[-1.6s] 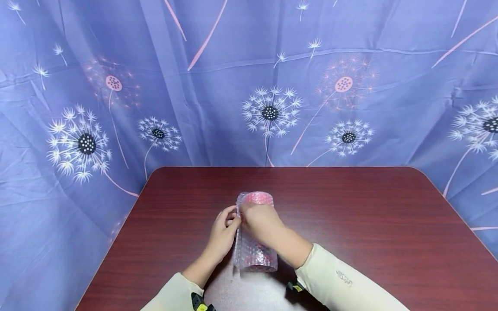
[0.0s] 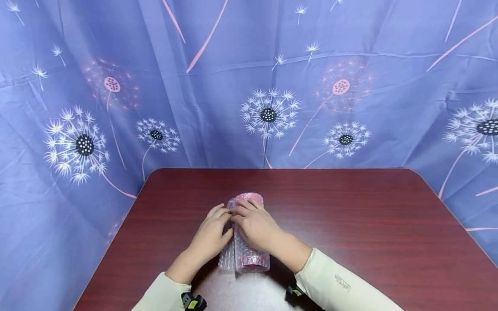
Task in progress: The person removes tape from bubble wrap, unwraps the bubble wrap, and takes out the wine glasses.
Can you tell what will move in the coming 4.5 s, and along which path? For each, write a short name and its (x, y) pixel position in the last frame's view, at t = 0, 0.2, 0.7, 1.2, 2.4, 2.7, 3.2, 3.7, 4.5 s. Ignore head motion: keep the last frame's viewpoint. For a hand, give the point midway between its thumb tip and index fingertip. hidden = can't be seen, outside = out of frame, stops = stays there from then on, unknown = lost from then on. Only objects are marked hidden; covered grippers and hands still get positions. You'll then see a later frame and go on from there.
clear bubble wrap sheet: (246, 234) (248, 232) (251, 224) (252, 220) (253, 220) stops
red plastic wine glass: (252, 228) (252, 226) (255, 219) (257, 214) (259, 214) (260, 214) (264, 214) stops
left hand: (235, 223) (235, 222) (240, 218) (244, 214) (244, 214) (244, 214) (247, 214) (249, 215) unknown
right hand: (236, 221) (236, 220) (241, 214) (244, 208) (245, 209) (245, 208) (248, 207) (251, 205) (254, 204)

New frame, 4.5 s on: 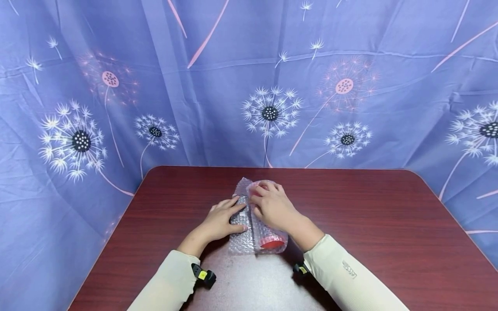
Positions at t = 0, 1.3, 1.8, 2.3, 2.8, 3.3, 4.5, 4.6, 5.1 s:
red plastic wine glass: (268, 213) (272, 212) (275, 212) (277, 212) (279, 212) (280, 212) stops
right hand: (254, 204) (260, 203) (263, 202) (266, 202) (269, 202) (269, 201) (274, 203) stops

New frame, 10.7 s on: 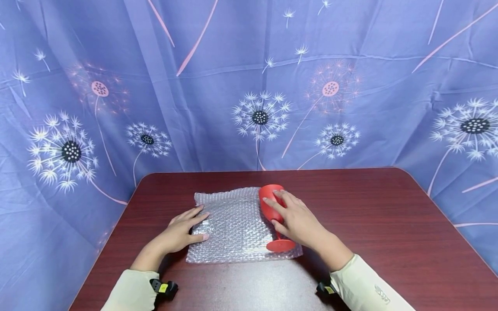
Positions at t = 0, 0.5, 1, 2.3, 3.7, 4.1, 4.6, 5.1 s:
red plastic wine glass: (275, 215) (277, 215) (278, 215) (281, 214) (289, 210) (291, 207) (295, 199) (305, 192)
right hand: (271, 210) (275, 211) (278, 211) (288, 211) (298, 209) (300, 205) (299, 207) (309, 201)

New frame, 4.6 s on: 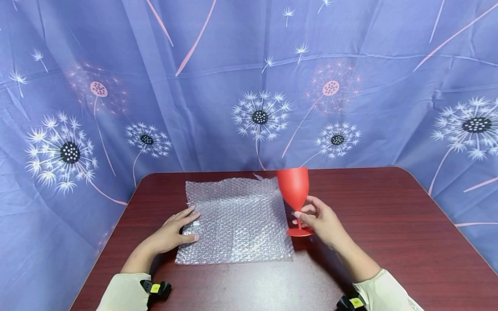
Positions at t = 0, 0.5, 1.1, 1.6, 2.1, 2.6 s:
red plastic wine glass: (296, 200) (306, 192) (318, 186) (320, 184) (322, 186) (324, 186)
right hand: (299, 207) (309, 201) (320, 194) (321, 191) (317, 194) (319, 198)

